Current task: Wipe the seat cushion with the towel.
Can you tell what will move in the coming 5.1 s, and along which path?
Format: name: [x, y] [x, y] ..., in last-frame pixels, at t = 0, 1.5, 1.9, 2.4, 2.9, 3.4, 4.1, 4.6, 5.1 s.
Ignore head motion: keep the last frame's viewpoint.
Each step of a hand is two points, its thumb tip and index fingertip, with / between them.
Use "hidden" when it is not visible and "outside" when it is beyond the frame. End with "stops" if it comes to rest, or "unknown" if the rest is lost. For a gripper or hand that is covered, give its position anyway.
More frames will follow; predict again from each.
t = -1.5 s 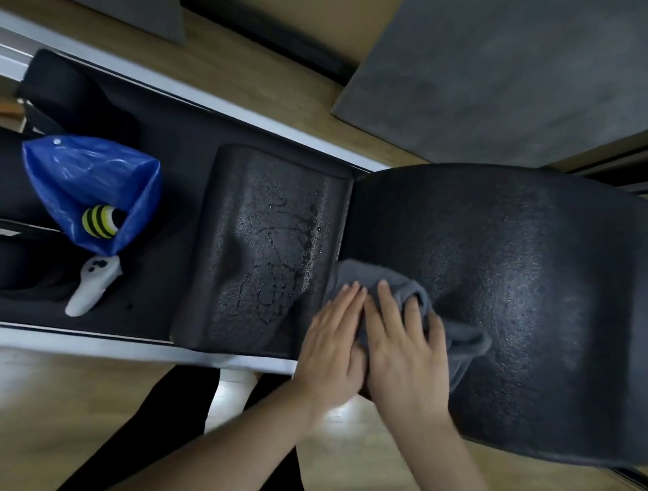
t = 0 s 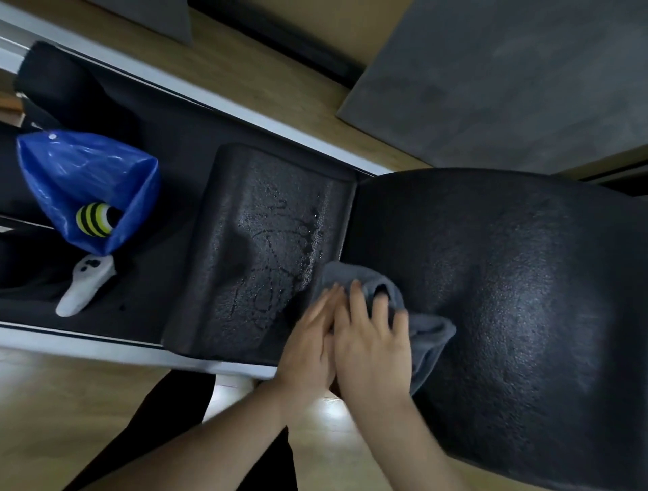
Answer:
gray towel: [383, 309] [312, 173] [269, 282] [302, 189] [273, 261] [279, 223] [286, 184] [254, 293] [308, 193]
left hand: [341, 320]/[342, 287] [293, 190]/[308, 156] [244, 319]/[254, 297] [283, 217]/[297, 179] [252, 299]/[266, 261] [252, 262]/[267, 222] [269, 215]/[279, 177] [234, 335]/[249, 299] [291, 213]/[303, 189]
right hand: [352, 329]/[357, 299] [297, 190]/[320, 163] [249, 323]/[271, 285] [294, 220]/[309, 190] [261, 300]/[278, 265] [270, 261]/[282, 229] [276, 215]/[291, 184] [243, 333]/[259, 297] [297, 220]/[313, 195]

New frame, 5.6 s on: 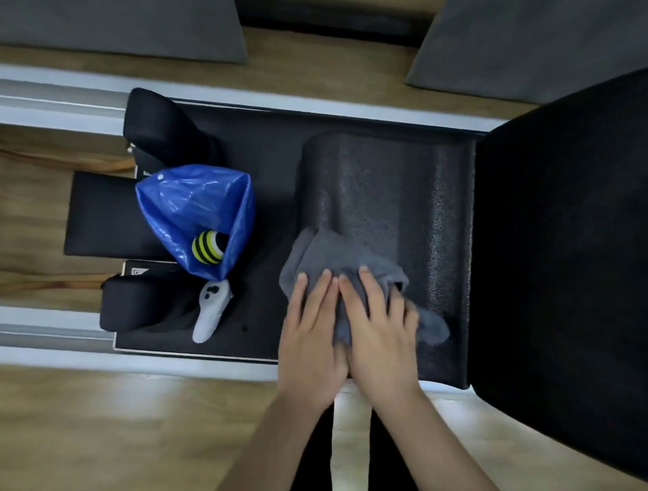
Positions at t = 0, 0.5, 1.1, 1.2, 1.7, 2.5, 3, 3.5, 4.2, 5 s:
gray towel: [346, 275] [336, 213] [405, 207] [413, 184] [391, 290] [393, 285] [443, 294] [455, 241] outside outside
left hand: [338, 327]/[337, 277] [318, 264]/[316, 216] [394, 241]/[404, 198] [403, 211]/[414, 169] [379, 338]/[391, 299] [378, 329]/[387, 286] [402, 284]/[420, 253] [437, 297]/[470, 272] [426, 294]/[406, 238] [433, 288]/[405, 235]
right hand: [352, 319]/[348, 279] [340, 250]/[329, 215] [404, 239]/[418, 202] [407, 211]/[425, 175] [374, 338]/[400, 297] [379, 327]/[397, 286] [462, 312]/[507, 261] [457, 310]/[512, 231] [643, 262]/outside outside

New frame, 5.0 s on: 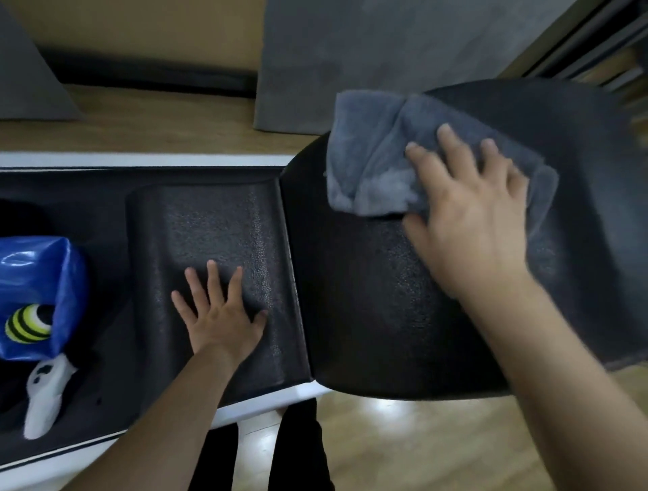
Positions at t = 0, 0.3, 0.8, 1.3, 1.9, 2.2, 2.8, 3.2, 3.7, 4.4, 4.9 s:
gray towel: [425, 157] [422, 303] [499, 198] [625, 188] [647, 249] outside outside [602, 305] outside outside outside
left hand: [267, 304]/[235, 264] [312, 249]/[305, 214] [406, 240]/[393, 200] [494, 242]/[488, 193] [530, 259]/[510, 224] [524, 261]/[507, 229] [515, 260]/[510, 229] [503, 261]/[516, 218] [605, 270]/[603, 235] outside outside
right hand: [415, 209]/[423, 149] [414, 348]/[404, 300] [482, 251]/[503, 191] [615, 210]/[644, 170] [640, 285]/outside [639, 244]/outside outside [582, 365]/[607, 306] outside outside outside

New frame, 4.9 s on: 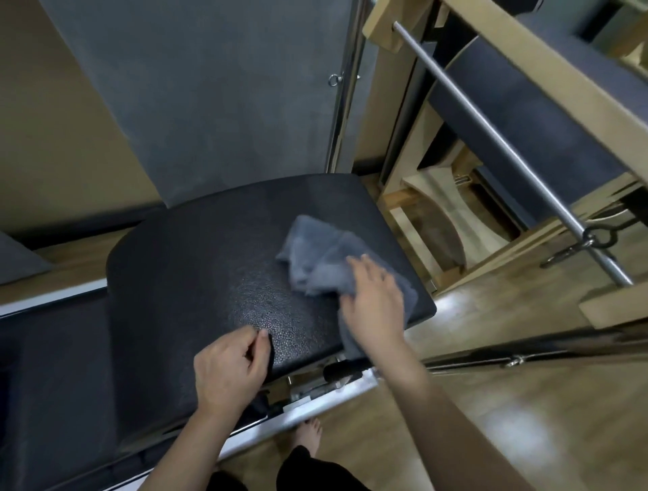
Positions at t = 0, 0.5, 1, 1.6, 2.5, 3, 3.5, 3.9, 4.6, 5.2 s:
gray towel: [339, 271] [285, 237] [346, 200] [251, 202] [112, 324] [130, 351] [186, 325] [286, 279] [404, 245] [209, 306]
left hand: [262, 330]/[247, 359] [262, 332]/[249, 358] [262, 336]/[249, 358] [247, 328]/[230, 356] [65, 366]/[61, 399] [42, 385]/[37, 425] [115, 337]/[111, 378] [190, 311]/[177, 353] [237, 315]/[225, 357] [267, 332]/[257, 306]
right hand: [348, 295]/[353, 261] [291, 268]/[291, 231] [344, 209]/[360, 197] [252, 226]/[254, 196] [85, 349]/[87, 318] [97, 410]/[73, 371] [193, 365]/[181, 331] [303, 305]/[295, 269] [412, 260]/[421, 249] [252, 333]/[250, 286]

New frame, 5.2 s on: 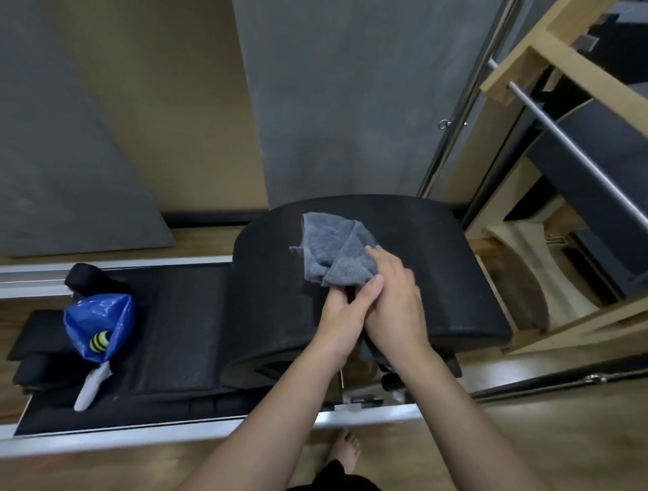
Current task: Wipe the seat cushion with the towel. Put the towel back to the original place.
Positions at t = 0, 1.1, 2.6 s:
gray towel: [339, 255] [304, 433] [298, 384]
left hand: [382, 277]/[369, 266] [302, 443]/[288, 434] [292, 403]/[278, 382]
right hand: [363, 284]/[369, 249] [314, 452]/[321, 427] [296, 404]/[310, 381]

